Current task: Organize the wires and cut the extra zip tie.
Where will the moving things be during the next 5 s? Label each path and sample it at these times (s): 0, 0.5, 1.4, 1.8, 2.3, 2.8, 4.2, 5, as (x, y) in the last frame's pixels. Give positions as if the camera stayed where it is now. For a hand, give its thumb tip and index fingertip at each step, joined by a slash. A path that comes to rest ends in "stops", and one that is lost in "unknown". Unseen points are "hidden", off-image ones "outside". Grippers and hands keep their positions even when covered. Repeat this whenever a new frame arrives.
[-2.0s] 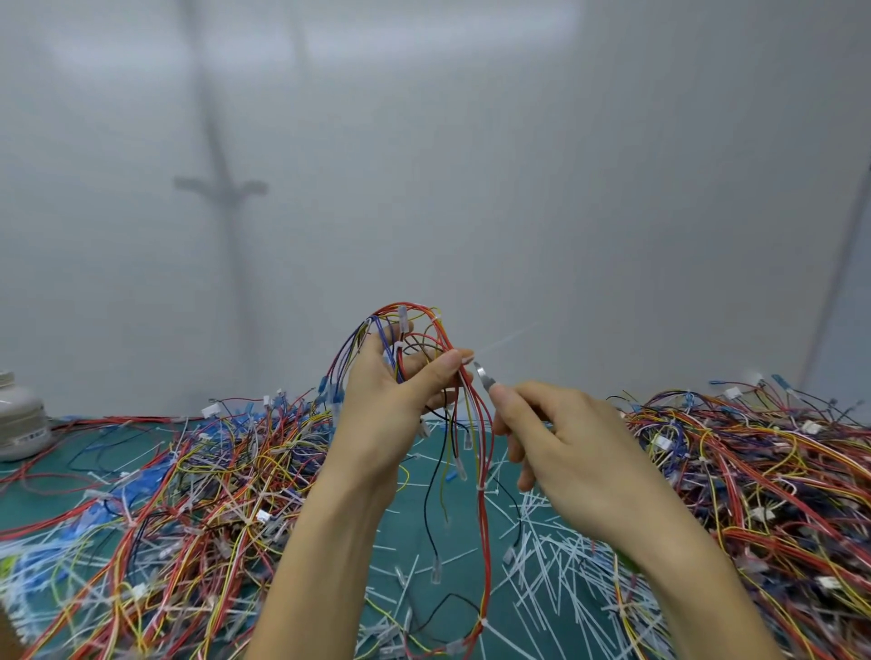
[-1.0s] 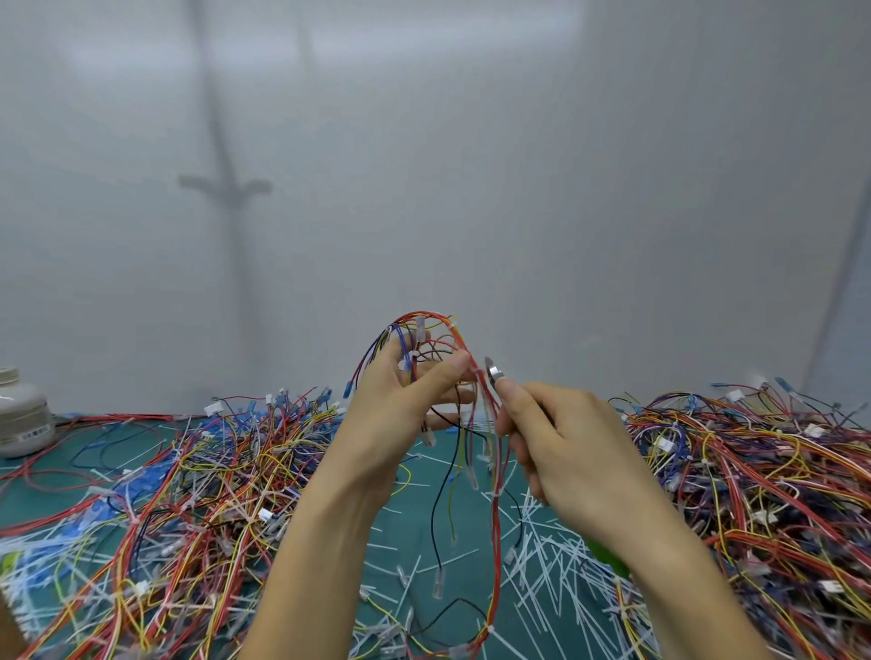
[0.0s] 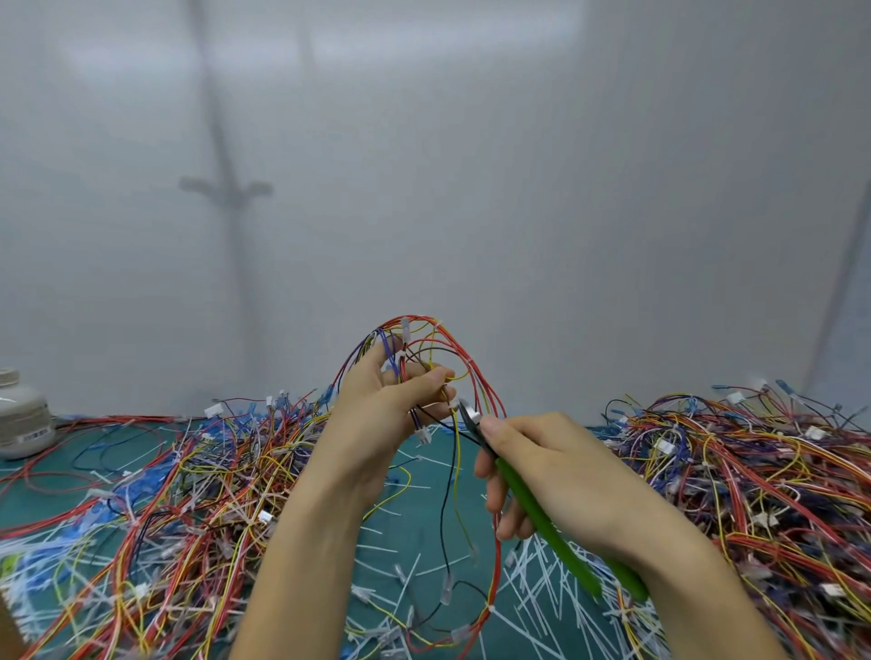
green-handled wire cutters: (519, 487) (521, 489) (558, 426) (580, 398) (614, 386) (577, 396) (499, 421) (500, 419)
multicolored wire bundle: (456, 351) (456, 351) (456, 353) (486, 348) (535, 378) (511, 432) (474, 394) (478, 392)
left hand: (445, 373)/(432, 341) (450, 371)/(438, 345) (431, 361)/(428, 343) (422, 346)/(450, 369) (436, 357)/(423, 354) (527, 419)/(514, 409) (470, 361)/(461, 354) (477, 363)/(467, 351)
right hand: (477, 414)/(480, 476) (477, 414)/(486, 476) (496, 415)/(518, 419) (515, 400)/(540, 386) (542, 372)/(583, 360) (514, 376)/(541, 379) (492, 383)/(494, 451) (492, 379)/(495, 449)

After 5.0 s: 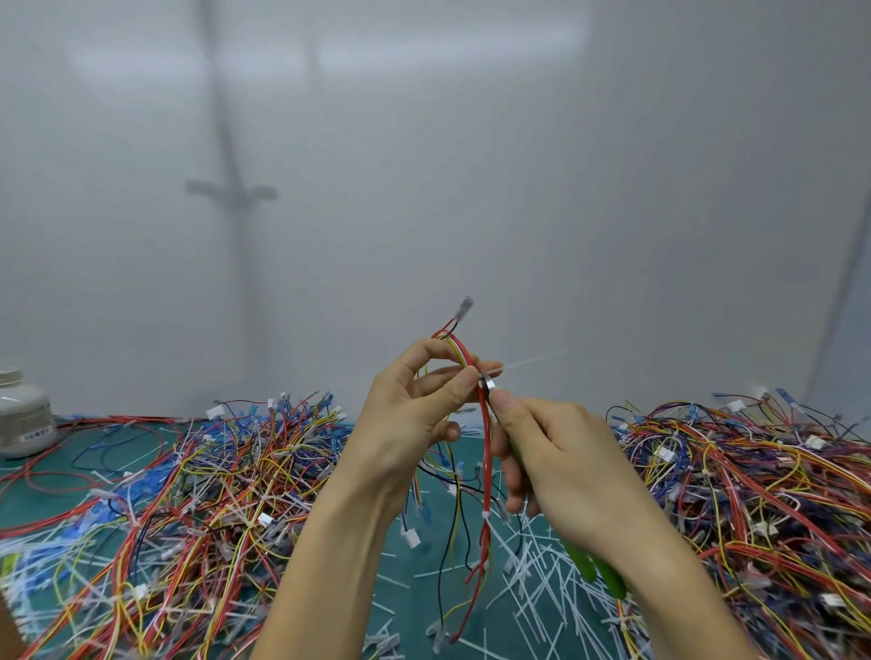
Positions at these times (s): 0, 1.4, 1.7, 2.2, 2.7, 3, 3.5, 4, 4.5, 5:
green-handled wire cutters: (501, 425) (562, 420) (557, 450) (534, 461) (534, 460) (536, 460) (554, 418) (595, 402) (616, 395) (616, 427)
multicolored wire bundle: (479, 397) (504, 366) (487, 355) (464, 346) (468, 345) (461, 346) (474, 349) (471, 329) (472, 313) (469, 304)
left hand: (479, 368)/(469, 356) (516, 430)/(496, 325) (513, 400)/(453, 305) (483, 377)/(415, 300) (489, 377)/(414, 302) (484, 374)/(406, 305) (475, 372)/(403, 312) (433, 411)/(424, 459) (408, 444)/(414, 465) (410, 365)/(406, 374)
right hand: (493, 385)/(495, 454) (512, 381)/(520, 399) (525, 368)/(514, 408) (505, 391)/(502, 459) (502, 384)/(510, 459) (505, 382)/(509, 457) (500, 398)/(505, 414) (545, 370)/(534, 381) (567, 364)/(557, 377) (561, 407)/(558, 418)

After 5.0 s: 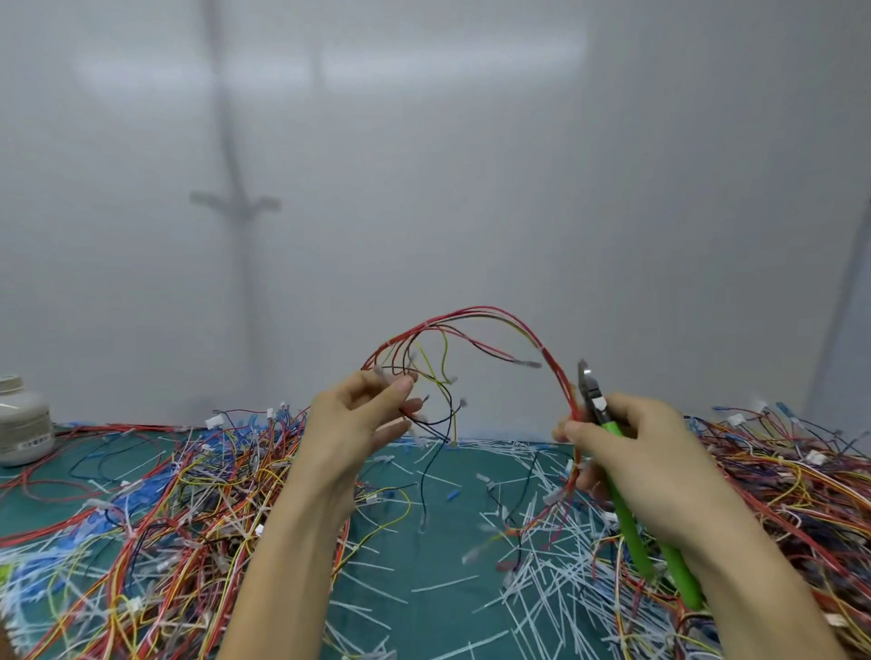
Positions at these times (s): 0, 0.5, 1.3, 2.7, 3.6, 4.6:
green-handled wire cutters: (615, 442) (642, 441) (557, 446) (551, 595) (556, 585) (556, 585)
multicolored wire bundle: (470, 317) (451, 355) (481, 400) (425, 444) (515, 473) (576, 431)
left hand: (410, 377)/(406, 386) (398, 370)/(408, 352) (489, 378)/(505, 364) (426, 380)/(446, 372) (518, 433)/(539, 413) (458, 446)/(463, 451)
right hand: (561, 421)/(558, 432) (584, 411)/(593, 456) (488, 422)/(494, 423) (512, 526)/(527, 546) (521, 377)/(523, 393) (583, 365)/(569, 354)

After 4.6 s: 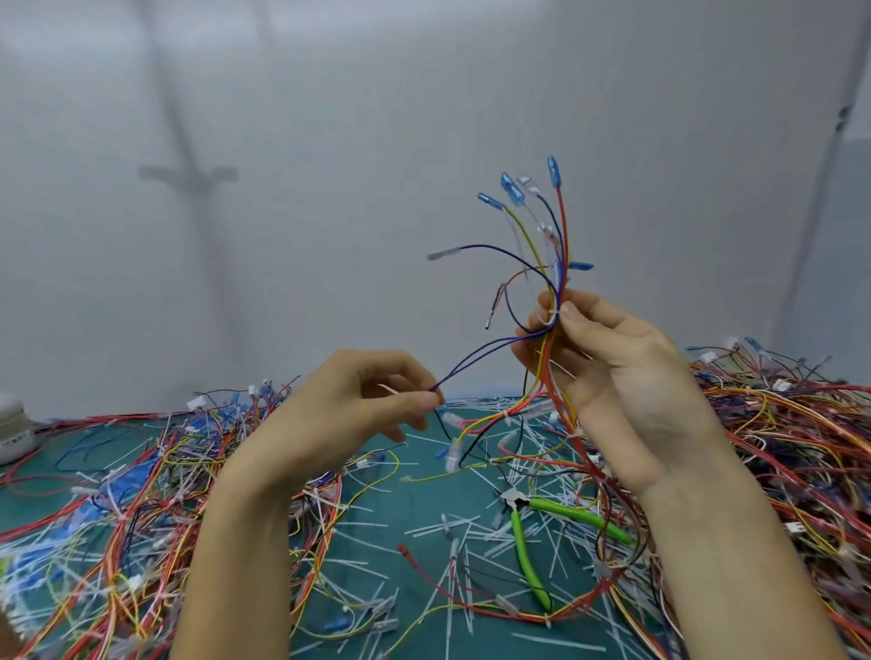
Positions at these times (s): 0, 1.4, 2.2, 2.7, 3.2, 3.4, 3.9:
multicolored wire bundle: (547, 374) (476, 399) (401, 394) (402, 393) (461, 349) (471, 338) (443, 328)
left hand: (435, 400)/(439, 404) (496, 357)/(489, 338) (386, 315)/(387, 308) (372, 321)/(374, 305) (400, 312)/(411, 274) (438, 342)/(422, 277) (403, 305)/(402, 292)
right hand: (551, 309)/(536, 299) (541, 306)/(530, 324) (514, 342)/(483, 370) (496, 365)/(467, 370) (461, 414)/(456, 404) (470, 399)/(458, 390) (474, 375)/(452, 367)

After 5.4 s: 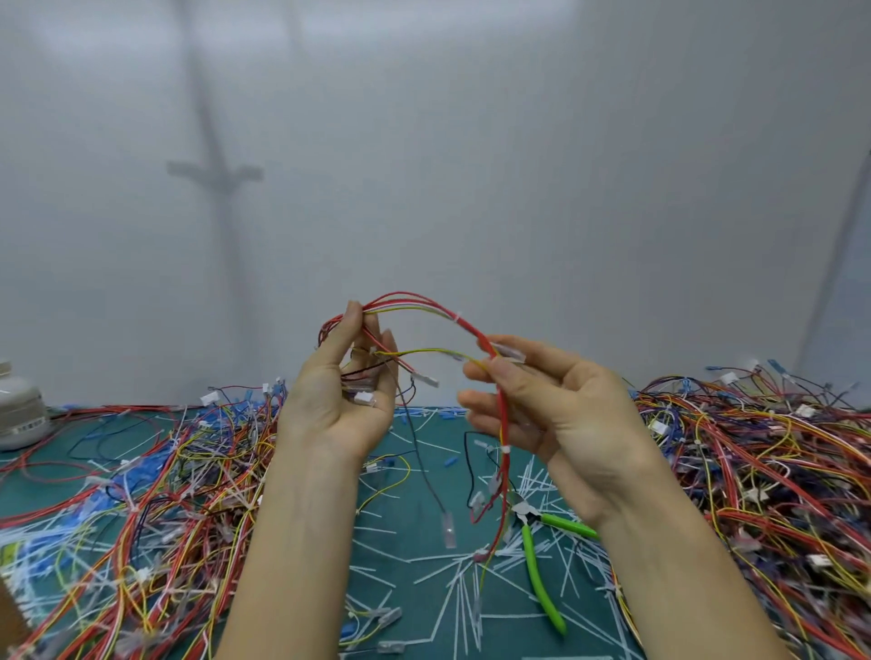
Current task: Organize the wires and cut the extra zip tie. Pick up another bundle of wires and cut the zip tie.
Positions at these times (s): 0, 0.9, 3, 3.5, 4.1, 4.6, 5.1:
multicolored wire bundle: hidden hidden hidden hidden (298, 479) (313, 468) (371, 412)
left hand: (366, 300)/(362, 317) (376, 298)/(389, 315) unknown
right hand: (492, 367)/(479, 343) (498, 408)/(482, 391) (591, 299)/(568, 292) (533, 350)/(519, 348) (491, 393)/(481, 386) (481, 392)/(474, 399) (468, 381)/(456, 386)

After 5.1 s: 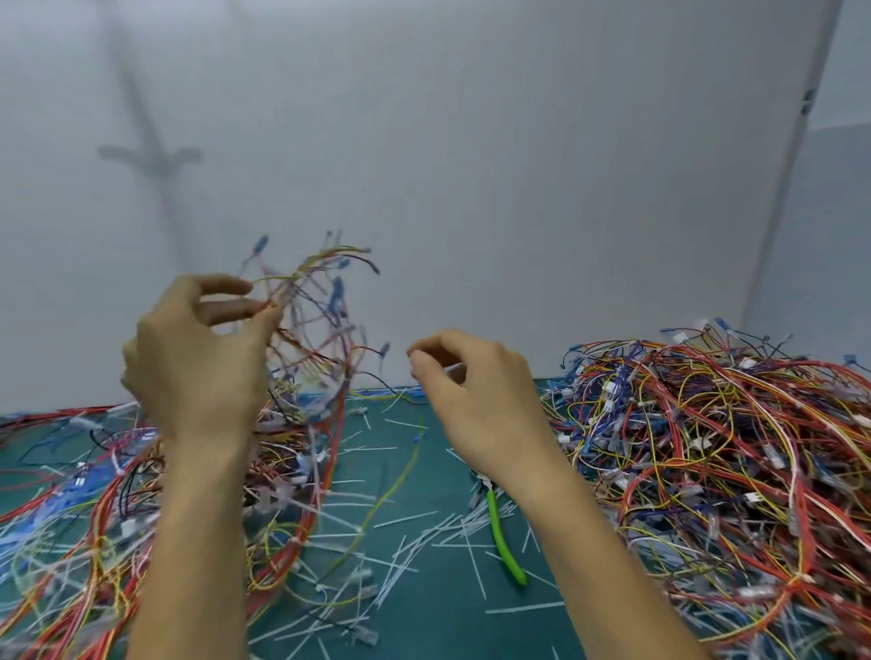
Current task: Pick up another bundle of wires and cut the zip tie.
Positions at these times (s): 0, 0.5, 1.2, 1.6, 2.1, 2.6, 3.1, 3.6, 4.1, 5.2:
multicolored wire bundle: (320, 388) (407, 451) (422, 414) (406, 401) (421, 415) (424, 409) (425, 408) (435, 410) (444, 400) (406, 407)
left hand: (285, 296)/(245, 279) (404, 387)/(422, 373) (326, 417)/(350, 382) (345, 363)/(356, 366) (312, 319)/(338, 311) (358, 367)/(348, 374) (395, 351)/(391, 371) (343, 375)/(333, 419) (319, 362)/(283, 418) (431, 371)/(431, 382)
right hand: (416, 351)/(405, 358) (432, 335)/(431, 387) (468, 330)/(462, 338) (462, 301)/(445, 323) (443, 360)/(470, 348) (458, 328)/(492, 315) (446, 344)/(478, 334) (466, 337)/(489, 321) (482, 320)/(503, 302) (463, 331)/(434, 317)

